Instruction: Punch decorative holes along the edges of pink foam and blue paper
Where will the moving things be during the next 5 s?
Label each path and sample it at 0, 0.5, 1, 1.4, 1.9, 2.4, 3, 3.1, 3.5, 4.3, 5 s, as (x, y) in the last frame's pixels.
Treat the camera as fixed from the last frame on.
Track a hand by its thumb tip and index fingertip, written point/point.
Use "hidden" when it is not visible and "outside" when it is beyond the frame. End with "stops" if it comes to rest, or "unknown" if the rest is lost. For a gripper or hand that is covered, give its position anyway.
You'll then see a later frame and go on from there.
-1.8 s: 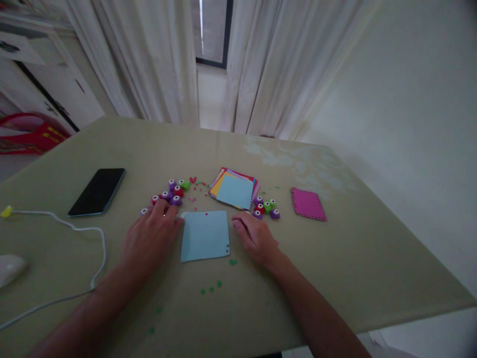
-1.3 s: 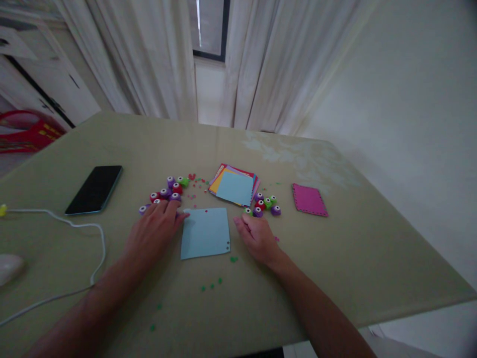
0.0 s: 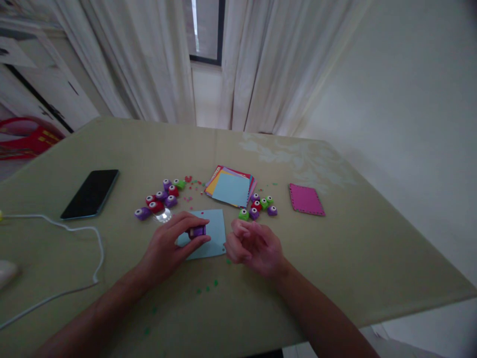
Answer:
light blue paper sheet with punched holes: (206, 238) (206, 238) (202, 234) (200, 231) (199, 230) (199, 230) stops
purple craft punch: (198, 232) (208, 236) (230, 225) (230, 233) (225, 230) (226, 231) (219, 231) (219, 230) (226, 226) stops
left hand: (208, 236)/(208, 224) (208, 241)/(211, 227) (208, 241)/(214, 224) (207, 250)/(213, 221) (206, 245)/(210, 218) stops
right hand: (248, 221)/(247, 235) (221, 232)/(219, 225) (224, 234)/(223, 217) (227, 237)/(222, 229) (225, 235)/(222, 226) (226, 237)/(223, 230) (221, 236)/(218, 230) (221, 235)/(217, 229) (227, 232)/(225, 225) stops

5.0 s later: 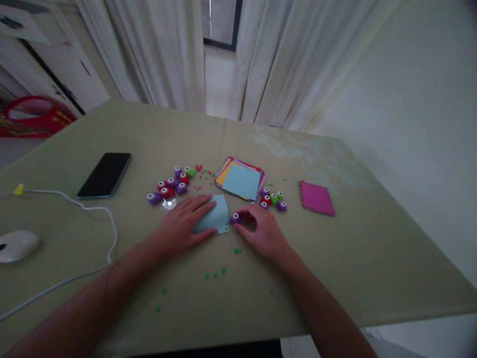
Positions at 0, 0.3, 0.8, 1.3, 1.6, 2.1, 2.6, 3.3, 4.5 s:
left hand: (215, 229)/(217, 203) (216, 229)/(217, 204) (216, 229)/(217, 204) (216, 229)/(216, 204) (216, 230)/(216, 204) (217, 232)/(219, 204) (217, 232)/(222, 208) (217, 232)/(221, 208) (216, 227)/(230, 219)
right hand: (236, 223)/(235, 217) (237, 220)/(237, 213) (236, 221)/(235, 213) (236, 221)/(233, 216) (235, 220)/(233, 216) (229, 224)/(227, 217) (231, 224)/(226, 218) (231, 225)/(228, 216) (233, 223)/(224, 215)

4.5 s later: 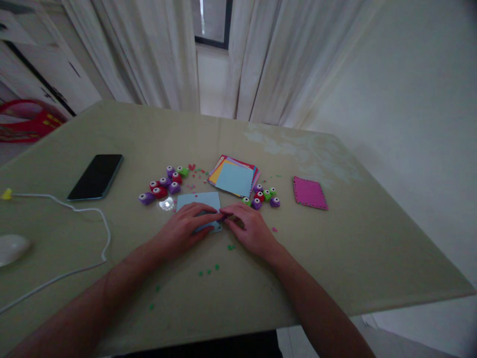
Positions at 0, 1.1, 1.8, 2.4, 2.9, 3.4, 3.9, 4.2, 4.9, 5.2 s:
light blue paper sheet with punched holes: (199, 212) (199, 213) (199, 214) (199, 222) (199, 222) (198, 218) (200, 220) stops
purple craft punch: (222, 217) (220, 217) (222, 213) (240, 205) (255, 203) stops
purple craft punch: (174, 188) (174, 188) (174, 188) (180, 191) (185, 193) (216, 219) (234, 202) (235, 208) (229, 214) (228, 214)
left hand: (209, 225)/(223, 217) (208, 223)/(219, 220) (209, 225)/(221, 208) (191, 202)/(195, 189) (189, 197)/(189, 189) (209, 225)/(223, 214) (207, 224)/(215, 209) (211, 237)/(214, 207) stops
right hand: (226, 219)/(217, 212) (226, 222)/(217, 216) (224, 219)/(220, 206) (240, 207)/(237, 202) (227, 213)/(225, 206) (216, 220)/(210, 213) (233, 204)/(234, 197) (231, 214)/(234, 204) (228, 220)/(230, 210) (229, 220)/(230, 212)

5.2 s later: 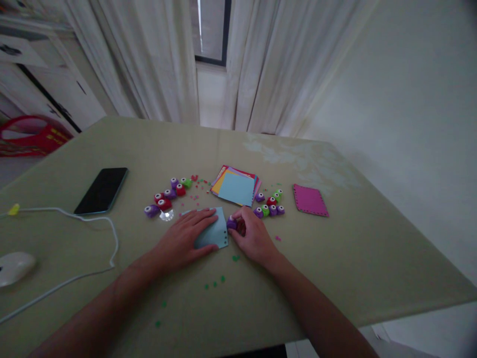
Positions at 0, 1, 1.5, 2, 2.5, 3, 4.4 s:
left hand: (215, 246)/(218, 218) (214, 245)/(219, 218) (215, 241)/(219, 217) (216, 242)/(221, 218) (215, 241)/(220, 218) (216, 241)/(222, 218) (199, 232)/(226, 230)
right hand: (232, 230)/(233, 221) (228, 236)/(227, 223) (233, 235)/(228, 224) (227, 232)/(225, 225) stops

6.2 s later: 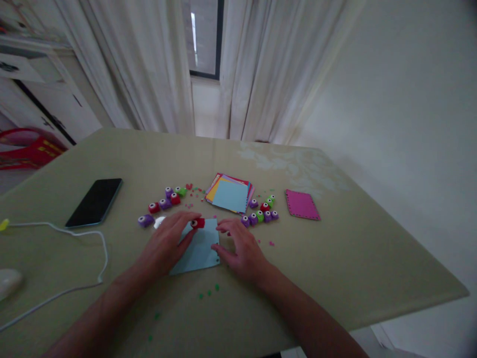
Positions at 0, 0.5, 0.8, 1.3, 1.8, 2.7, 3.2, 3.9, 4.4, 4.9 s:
red craft punch: (198, 223) (228, 230) (226, 232) (225, 231) (224, 231) (218, 234) stops
left hand: (189, 224)/(195, 213) (208, 262)/(213, 227) (207, 259)/(211, 227) (208, 256)/(211, 226) (208, 256)/(211, 226) stops
right hand: (216, 244)/(215, 230) (225, 235)/(223, 226) (226, 240)/(225, 233) (224, 238)/(225, 229) (222, 238)/(225, 229) (220, 239)/(218, 234) (220, 239)/(219, 233) (220, 239)/(219, 234) (220, 240)/(219, 230) (225, 239)/(211, 232)

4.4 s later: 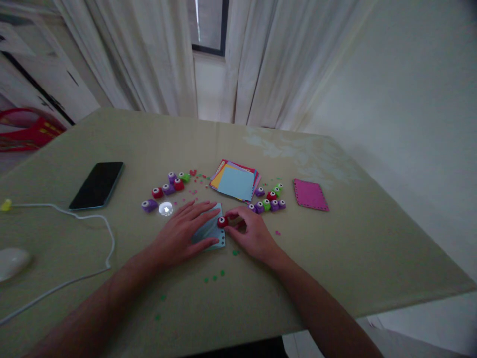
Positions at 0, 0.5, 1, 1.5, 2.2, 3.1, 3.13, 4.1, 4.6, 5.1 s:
left hand: (214, 238)/(221, 212) (209, 227)/(221, 223) (205, 224)/(216, 225) (196, 222)/(218, 224) (213, 234)/(219, 220) (216, 231)/(217, 211) (217, 229)/(216, 211) (211, 241)/(217, 215) (213, 240)/(220, 214) (219, 225)/(223, 216)
right hand: (224, 227)/(223, 218) (229, 227)/(216, 220) (226, 226)/(218, 223) (224, 223)/(217, 225) (225, 223)/(220, 219) (227, 219)/(225, 214) (228, 218)/(227, 216) (226, 207)/(230, 216) (227, 198)/(236, 215) (212, 202)/(225, 223)

